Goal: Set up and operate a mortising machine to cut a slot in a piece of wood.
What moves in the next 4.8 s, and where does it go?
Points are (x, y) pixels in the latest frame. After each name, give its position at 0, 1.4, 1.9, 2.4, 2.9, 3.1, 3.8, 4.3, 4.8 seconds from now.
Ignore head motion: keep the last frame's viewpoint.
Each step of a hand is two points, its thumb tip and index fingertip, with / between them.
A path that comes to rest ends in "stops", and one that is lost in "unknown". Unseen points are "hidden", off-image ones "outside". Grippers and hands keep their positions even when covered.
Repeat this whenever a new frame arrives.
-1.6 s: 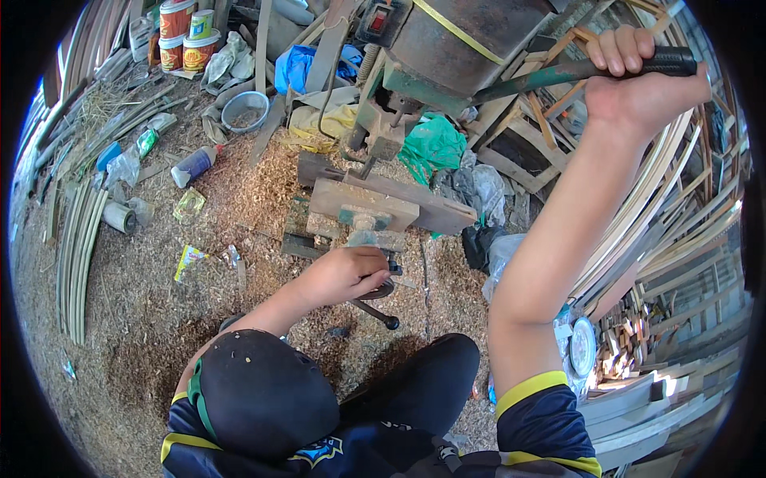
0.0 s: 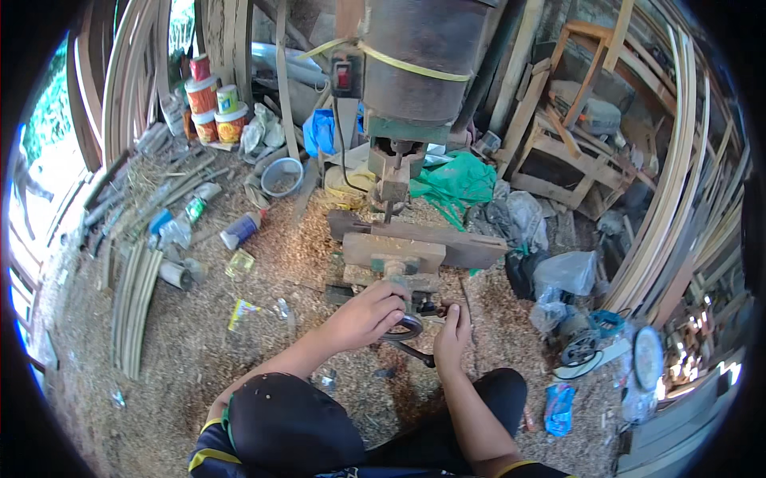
long green feed lever with black grip: (488, 66) (488, 66) (488, 66) (488, 66) (488, 66) (488, 66) (487, 56) (505, 86) (512, 103)
round metal handwheel: (395, 325) (379, 325) (379, 325) (387, 326) (393, 311) (390, 313) (390, 316) (388, 324) (386, 323)
small metal table adjustment handle: (443, 311) (427, 294) (432, 289) (444, 292) hidden hidden hidden hidden hidden
left hand: (401, 317)/(401, 312) (317, 60)/(271, 37) (340, 228)/(333, 201) (407, 328)/(418, 321) (405, 316)/(414, 317) (403, 315)/(415, 317) (407, 312)/(417, 315) (406, 322)/(417, 322) (406, 322)/(416, 322)
right hand: (453, 295)/(444, 292) (427, 288)/(414, 291) (433, 287)/(419, 290) (452, 284)/(439, 286) (491, 135)/(491, 102) (515, 20)/(524, 18) outside outside outside

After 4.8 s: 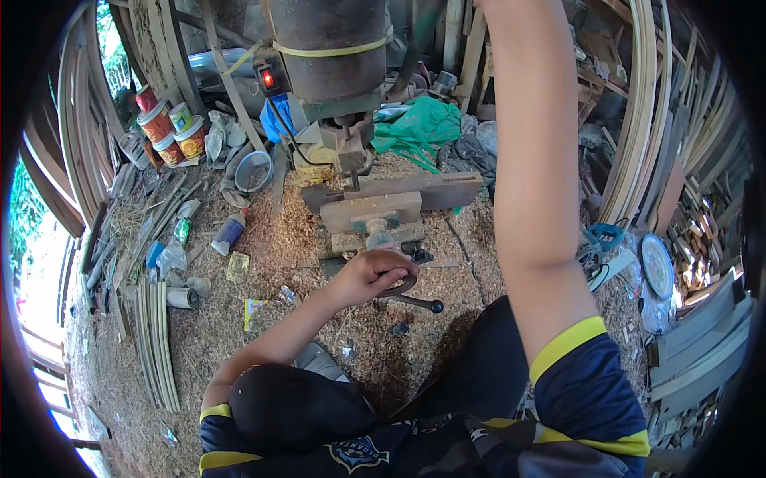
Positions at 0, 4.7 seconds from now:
long green feed lever with black grip: (421, 42) (408, 51)
left hand: (404, 274)/(414, 272) (417, 289)/(401, 281)

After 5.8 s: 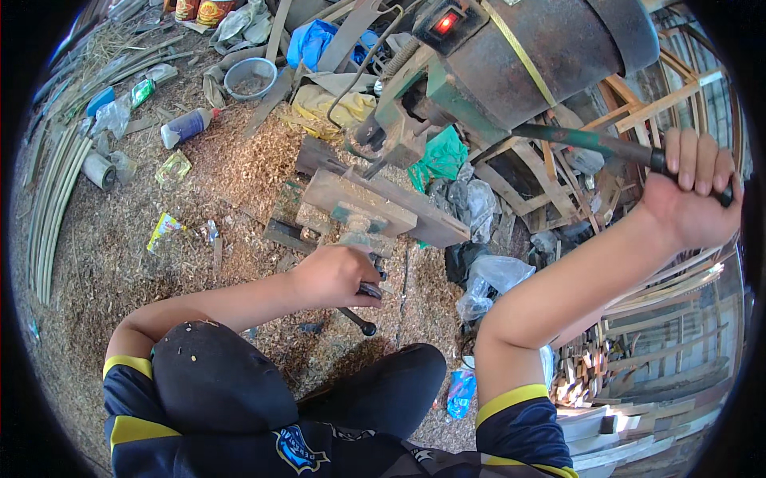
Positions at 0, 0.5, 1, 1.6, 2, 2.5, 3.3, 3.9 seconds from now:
long green feed lever with black grip: (616, 148) (610, 163) (614, 131) (617, 148) (619, 124) (624, 137) (601, 90) (575, 98)
left hand: (375, 306)/(364, 288) (368, 306)/(358, 290) (370, 305)/(365, 291) (370, 305)/(364, 290) (374, 303)/(367, 287) (373, 305)/(365, 288) (371, 301)/(367, 288) (358, 293)/(371, 281)
right hand: (735, 182)/(719, 193) (738, 208)/(713, 209) (736, 147)/(718, 155) (732, 180)/(715, 186) (731, 131)/(721, 144) (739, 160)/(726, 169) (717, 92)/(704, 102) (421, 277)/(404, 270)

